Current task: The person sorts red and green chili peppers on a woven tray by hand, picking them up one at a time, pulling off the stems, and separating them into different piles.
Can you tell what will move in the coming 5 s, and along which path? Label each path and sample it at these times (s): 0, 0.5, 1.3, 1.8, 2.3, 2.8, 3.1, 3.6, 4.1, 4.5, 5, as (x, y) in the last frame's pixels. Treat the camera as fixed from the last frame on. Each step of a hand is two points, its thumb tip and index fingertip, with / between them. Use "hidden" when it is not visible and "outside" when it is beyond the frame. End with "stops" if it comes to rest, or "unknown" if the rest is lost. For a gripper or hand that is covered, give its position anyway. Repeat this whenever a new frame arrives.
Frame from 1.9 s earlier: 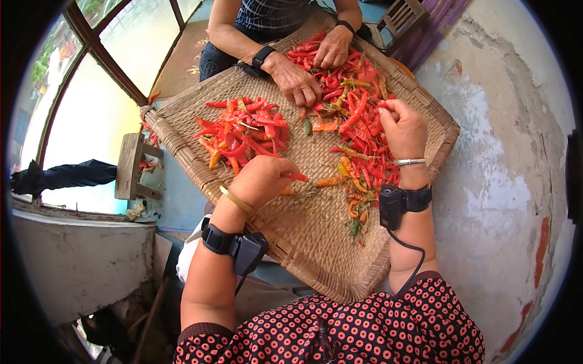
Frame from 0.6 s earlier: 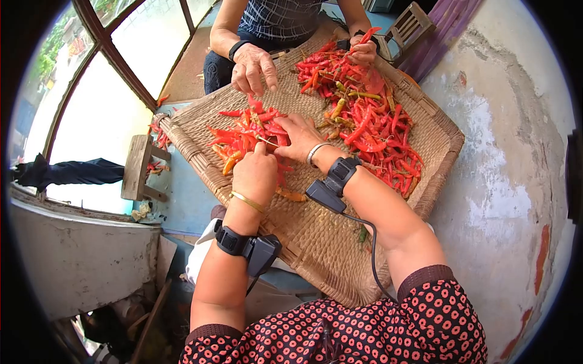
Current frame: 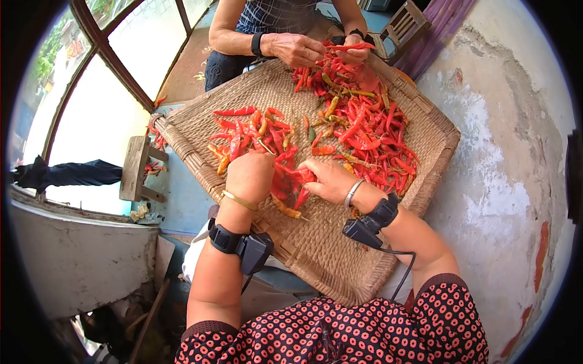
handful of red chili peppers: (288, 180) (299, 173) hidden hidden hidden hidden hidden hidden hidden hidden hidden
slim red chili pepper: hidden (312, 178) (313, 168) (304, 177) (347, 145) hidden hidden hidden hidden hidden hidden
curved red chili pepper: hidden hidden hidden hidden (318, 167) (318, 167) (318, 167) (317, 166) (327, 153) hidden hidden
left hand: (272, 168)/(268, 165) (297, 179)/(299, 173) (296, 168)/(296, 160) (291, 188)/(293, 177) (291, 193)/(290, 183) (288, 183)/(289, 179) (290, 179)/(292, 176) (288, 169)/(290, 166) (301, 176)/(299, 174) (299, 171)/(300, 167) (299, 169)/(302, 159)
right hand: (304, 186)/(302, 172) (320, 159)/(316, 154) (320, 171)/(321, 165) (316, 179)/(316, 169) (361, 149)/(363, 145) (348, 140)/(349, 130) (342, 144)/(343, 140) (313, 179)/(325, 174) (327, 160)/(324, 164) (350, 134)/(342, 134) (312, 177)/(308, 169)

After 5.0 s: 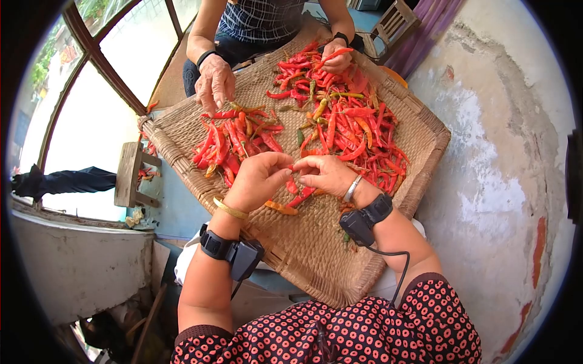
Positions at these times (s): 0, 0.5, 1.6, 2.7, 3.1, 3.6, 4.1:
short red chili pepper: (291, 186) (290, 174) hidden hidden hidden hidden hidden
left hand: (286, 172)/(289, 162) (280, 169)/(280, 163) (279, 168)/(279, 163) (246, 168)/(248, 153) (250, 167)/(245, 160) (255, 168)/(249, 160) (261, 181)/(260, 177)
right hand: (299, 180)/(296, 172) (301, 180)/(307, 176) (314, 188)/(309, 178) (345, 147)/(354, 134) (330, 163)/(335, 162) (325, 140)/(328, 121) (319, 151)/(318, 148)

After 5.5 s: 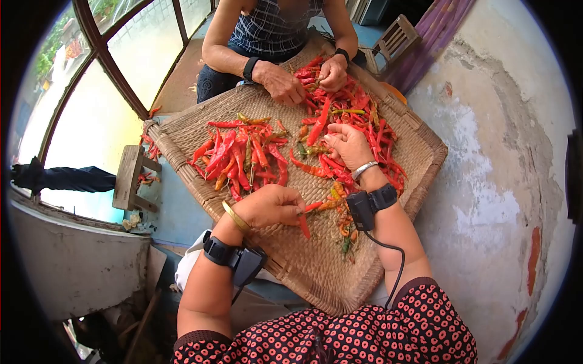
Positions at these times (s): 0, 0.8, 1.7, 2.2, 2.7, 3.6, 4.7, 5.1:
pointed red chili pepper: (303, 225) (277, 186) hidden hidden hidden hidden hidden hidden
left hand: (298, 212)/(300, 213) (282, 194)/(281, 180) (297, 223)/(291, 204) (293, 219)/(288, 208) (287, 213)/(287, 203) stops
right hand: (323, 141)/(324, 140) (314, 155)/(317, 147) (285, 179)/(293, 168) (329, 135)/(331, 129) (357, 151)/(363, 152) (348, 172)/(351, 163) (300, 164)/(300, 147) (350, 152)/(356, 149)

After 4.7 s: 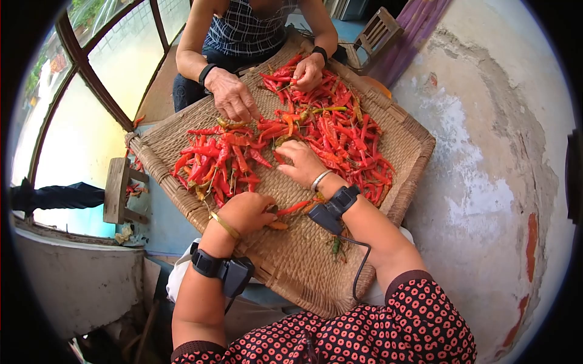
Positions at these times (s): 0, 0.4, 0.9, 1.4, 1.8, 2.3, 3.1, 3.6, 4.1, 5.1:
right hand: (283, 167)/(281, 150) (334, 151)/(340, 147) (322, 158)/(326, 147) (327, 165)/(333, 163) (310, 142)/(311, 147) (296, 147)/(296, 132) (304, 168)/(311, 157) (285, 162)/(287, 148) (307, 146)/(310, 134) (329, 153)/(337, 151)

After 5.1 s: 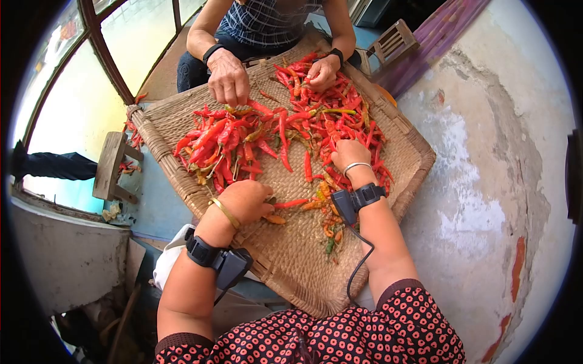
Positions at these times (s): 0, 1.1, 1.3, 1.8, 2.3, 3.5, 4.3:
thin red chili pepper with green stem: (291, 204) (291, 204) (282, 204) (265, 195) hidden hidden hidden
left hand: (269, 209)/(267, 196) (268, 206)/(269, 194) (267, 201)/(269, 189) (266, 187)/(266, 176) (268, 177)/(269, 172) (335, 204)/(335, 197) (322, 145)/(320, 148)
right hand: (334, 153)/(341, 152) (295, 193)/(294, 184) (298, 205)/(296, 196) (373, 186)/(372, 183) (371, 223)/(368, 218) (400, 148)/(391, 149) (401, 144)/(392, 146)

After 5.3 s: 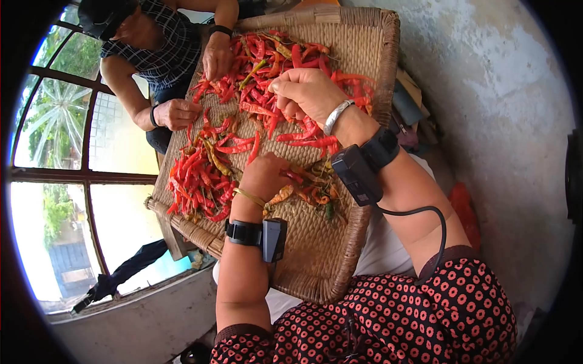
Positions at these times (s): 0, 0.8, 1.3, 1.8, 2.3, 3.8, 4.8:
bent red chili pepper: (291, 176) (228, 138) hidden hidden hidden hidden hidden
left hand: (284, 177)/(283, 170) (237, 145)/(232, 139) (284, 156)/(278, 137) (309, 160)/(303, 154) (297, 153)/(293, 150) (309, 146)/(311, 131) (237, 130)/(238, 124)
right hand: (274, 83)/(273, 94) (268, 89)/(268, 98) (267, 90)/(267, 100) (265, 96)/(266, 106) (264, 96)/(265, 106) (261, 100)/(259, 106) (247, 131)/(249, 133)

